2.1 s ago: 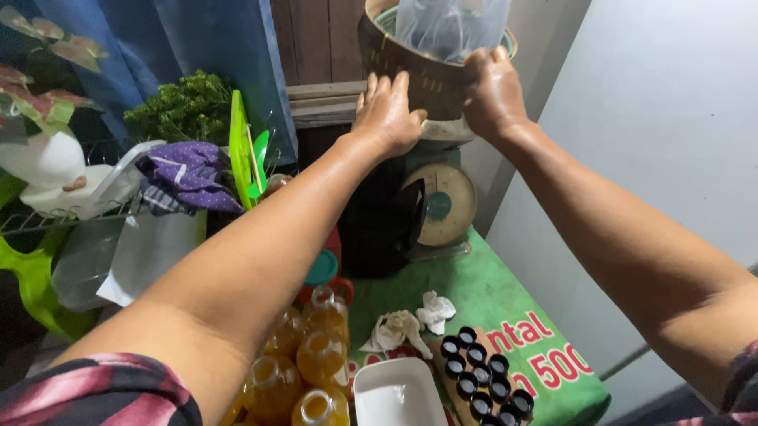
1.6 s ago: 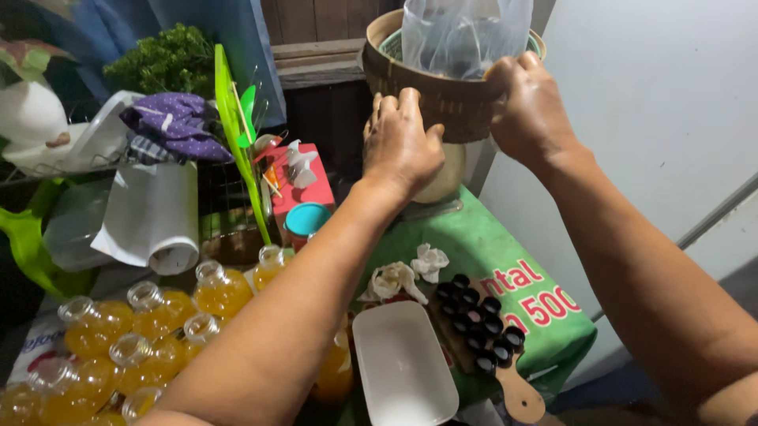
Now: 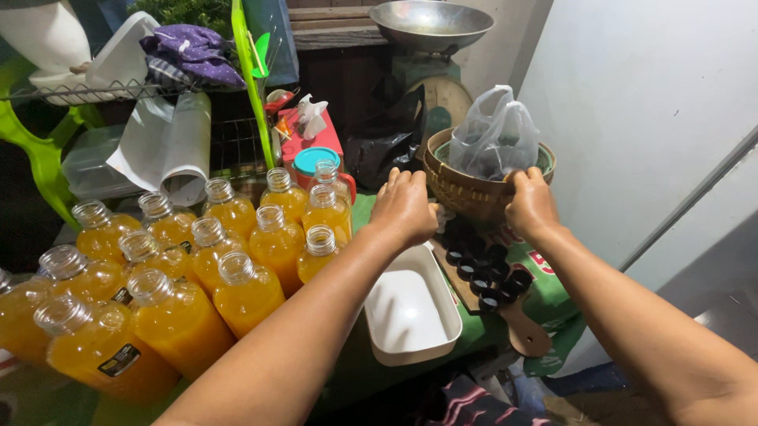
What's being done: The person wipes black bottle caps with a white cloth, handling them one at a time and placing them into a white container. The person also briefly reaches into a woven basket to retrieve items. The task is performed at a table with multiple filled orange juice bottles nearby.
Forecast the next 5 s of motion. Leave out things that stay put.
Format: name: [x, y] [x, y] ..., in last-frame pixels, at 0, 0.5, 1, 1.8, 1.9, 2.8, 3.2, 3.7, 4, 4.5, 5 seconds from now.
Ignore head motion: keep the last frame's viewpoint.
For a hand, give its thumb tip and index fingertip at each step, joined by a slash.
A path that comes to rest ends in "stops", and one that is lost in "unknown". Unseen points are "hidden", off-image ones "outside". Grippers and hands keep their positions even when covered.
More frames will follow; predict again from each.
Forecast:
clear plastic bag of caps: [494, 138] [490, 133] [496, 136] [496, 153] [496, 153] [496, 153] [496, 153] [497, 127] [501, 131] [498, 149] [501, 152]
white wiping cloth: hidden hidden hidden [453, 303] [447, 304] [416, 308] [419, 291] [443, 196] [462, 163] [461, 181] [461, 186]
left hand: [435, 208]/[420, 184] [434, 215]/[420, 194] [447, 273]/[433, 246] [414, 361]/[423, 353] [417, 357]/[425, 341] [414, 309]/[415, 295] [422, 294]/[423, 284] [443, 187]/[436, 182] [462, 158]/[455, 151] [458, 177]/[453, 171] [462, 183]/[453, 177]
right hand: [515, 199]/[507, 180] [516, 198]/[502, 174] [502, 198]/[499, 172] [446, 271]/[441, 259] [446, 271]/[440, 263] [415, 292]/[409, 284] [453, 198]/[444, 188] [486, 141]/[489, 132] [503, 157]/[496, 150] [481, 200]/[475, 168] [461, 192]/[462, 182]

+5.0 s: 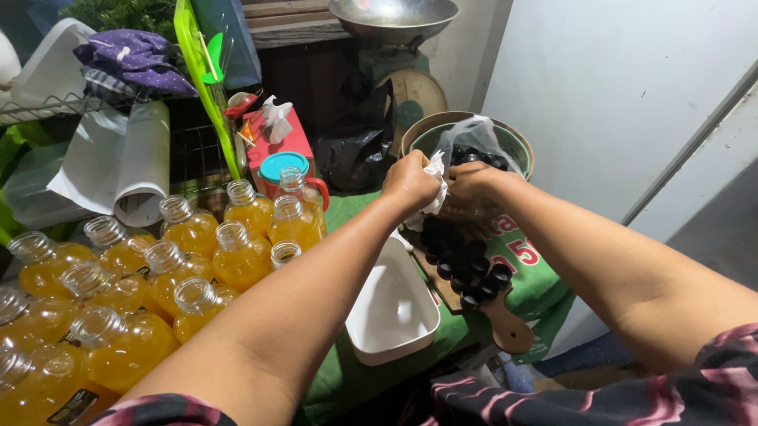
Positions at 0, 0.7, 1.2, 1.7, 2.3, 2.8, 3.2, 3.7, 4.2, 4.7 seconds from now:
clear plastic bag of caps: [474, 144] [466, 146] [466, 149] [465, 149] [471, 150] [472, 154] [461, 154] [467, 133] [482, 147] [482, 147]
white wiping cloth: [436, 181] [430, 185] [426, 186] [421, 186] [422, 185] [416, 187] [412, 185] [410, 185] [398, 168] [375, 186]
small handful of black bottle caps: hidden hidden hidden hidden hidden hidden [461, 169] [459, 148] [433, 178] [383, 269]
left hand: [437, 177]/[428, 172] [428, 180]/[422, 173] [425, 180]/[417, 175] [421, 178]/[413, 175] [420, 179]/[413, 174] [414, 177]/[409, 173] [412, 174]/[405, 173] [409, 176]/[402, 171] [393, 167]/[388, 160] [372, 189]/[368, 183]
right hand: [437, 186]/[437, 176] [446, 195]/[445, 176] [456, 197]/[447, 170] [465, 191]/[449, 180] [459, 202]/[444, 170] [467, 195]/[444, 172] [469, 183]/[462, 171] [460, 158]/[462, 140] [428, 187]/[429, 171] [383, 281]/[383, 272]

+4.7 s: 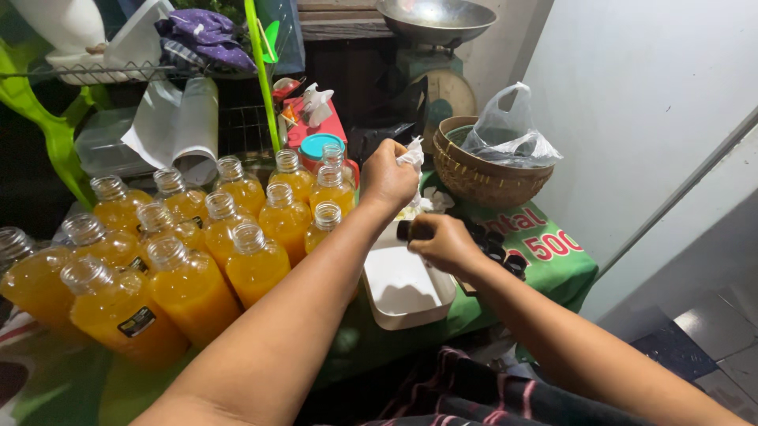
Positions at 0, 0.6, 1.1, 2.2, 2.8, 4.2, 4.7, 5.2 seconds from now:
clear plastic bag of caps: [510, 134] [510, 134] [510, 134] [510, 134] [510, 134] [495, 151] [493, 146] [491, 134]
white wiping cloth: [412, 155] [399, 157] [402, 165] [411, 251] [421, 280] stops
small handful of black bottle caps: [413, 231] [394, 266] [393, 270] [406, 262] stops
handful of black bottle caps: hidden hidden hidden hidden hidden [483, 174] [481, 168] [483, 151]
left hand: [408, 161]/[404, 157] [395, 164]/[391, 159] [398, 171]/[393, 167] [428, 329]/[415, 310] [423, 320]/[417, 308] [464, 201]/[476, 178] [474, 186]/[469, 136] [474, 182]/[471, 129]
right hand: [411, 246]/[411, 238] [403, 281]/[395, 261] [392, 290]/[393, 261] [420, 259]/[425, 247] [489, 166]/[475, 162] [492, 188]/[474, 166] [486, 185]/[465, 156] [488, 160]/[477, 138]

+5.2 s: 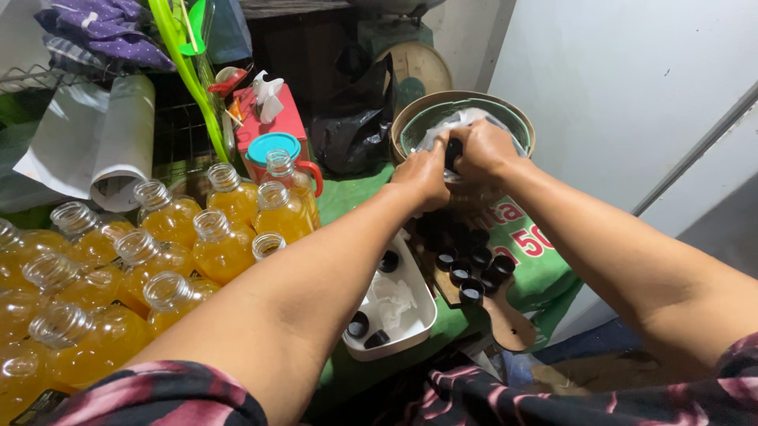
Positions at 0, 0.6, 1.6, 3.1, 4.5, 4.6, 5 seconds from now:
clear plastic bag of caps: [462, 130] [477, 129] stops
white wiping cloth: [392, 303] [392, 303] [392, 303] [360, 304] [388, 282] [394, 279] [398, 266]
handful of black bottle caps: [454, 151] [445, 137] [343, 300] stops
black bottle cap: hidden hidden hidden hidden hidden [345, 303] [367, 282]
left hand: [445, 188]/[438, 126] [416, 209]/[411, 153] [373, 370]/[365, 353] [371, 370]/[370, 366] [361, 330]/[352, 308] [356, 311]/[339, 277] [370, 279]/[369, 263]
right hand: [460, 159]/[446, 134] [431, 155]/[427, 123] [349, 281]/[348, 266] [369, 319]/[358, 306] [383, 294]/[382, 286] [381, 297]/[375, 287] [396, 286]/[390, 278]

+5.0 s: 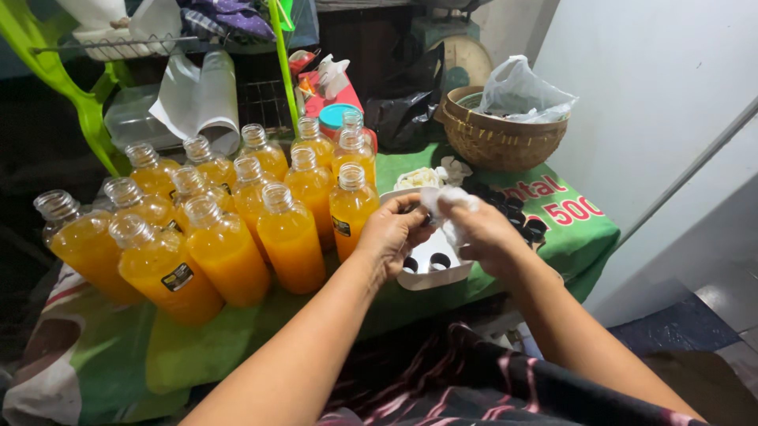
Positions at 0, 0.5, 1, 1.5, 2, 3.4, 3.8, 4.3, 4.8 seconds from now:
white wiping cloth: [448, 202] [439, 208] [446, 213] [449, 202] [451, 205] [456, 195] [422, 212] [416, 218] [422, 210]
black bottle cap: [420, 214] [423, 222] [425, 207] [429, 206] [431, 206] [422, 213] [416, 232] [410, 235] [412, 222]
left hand: [424, 211]/[422, 201] [424, 211]/[425, 208] [431, 206]/[431, 195] [434, 199]/[437, 192] [435, 197]/[439, 198] [420, 202]/[423, 210] [419, 219]/[430, 216] [418, 220]/[426, 219] [412, 221]/[423, 218]
right hand: [448, 211]/[442, 208] [432, 221]/[426, 198] [440, 205]/[426, 212] [442, 216]/[424, 207] [447, 216]/[435, 210] [467, 190]/[456, 190] [428, 212]/[418, 206] [421, 222]/[411, 217] [423, 212]/[414, 206]

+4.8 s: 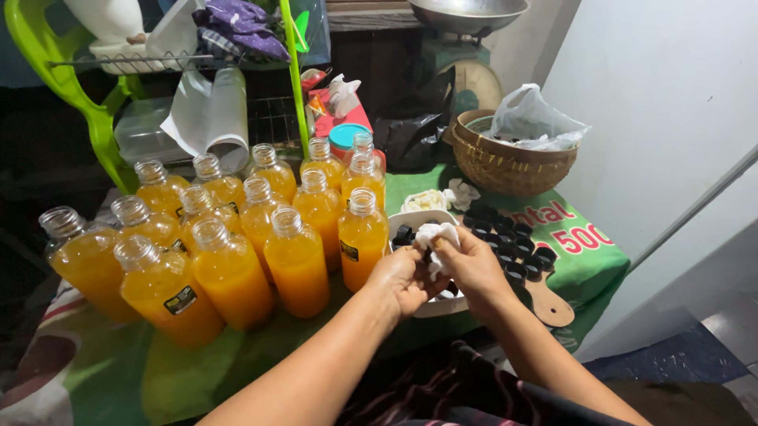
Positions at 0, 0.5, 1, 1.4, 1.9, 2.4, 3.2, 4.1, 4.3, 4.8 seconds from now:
white wiping cloth: [436, 240] [452, 237] [477, 278] [479, 275] [538, 260] [569, 252] [542, 282] [449, 275] [436, 270] [473, 281]
black bottle cap: [428, 254] [437, 254] [475, 265] [474, 252] [531, 258] [530, 257] [530, 257] [530, 257] [530, 257] hidden
black bottle cap: [450, 292] [450, 292] [450, 292] [450, 292] [450, 292] [450, 292] [450, 292] hidden hidden [440, 269]
left hand: [422, 248]/[434, 245] [425, 242]/[436, 249] [453, 256]/[434, 242] [464, 280]/[452, 254] [439, 304]/[445, 302] [442, 303]/[448, 301] [441, 301]/[450, 299] [438, 303]/[443, 295] [438, 302]/[439, 291] [451, 272]/[445, 243]
right hand: [436, 241]/[426, 234] [455, 241]/[451, 229] [468, 234]/[465, 245] [480, 247]/[474, 246] [532, 243]/[542, 240] [543, 253]/[558, 240] [512, 281]/[542, 252] [447, 284]/[446, 270] [442, 283]/[437, 273] [452, 261]/[447, 254]

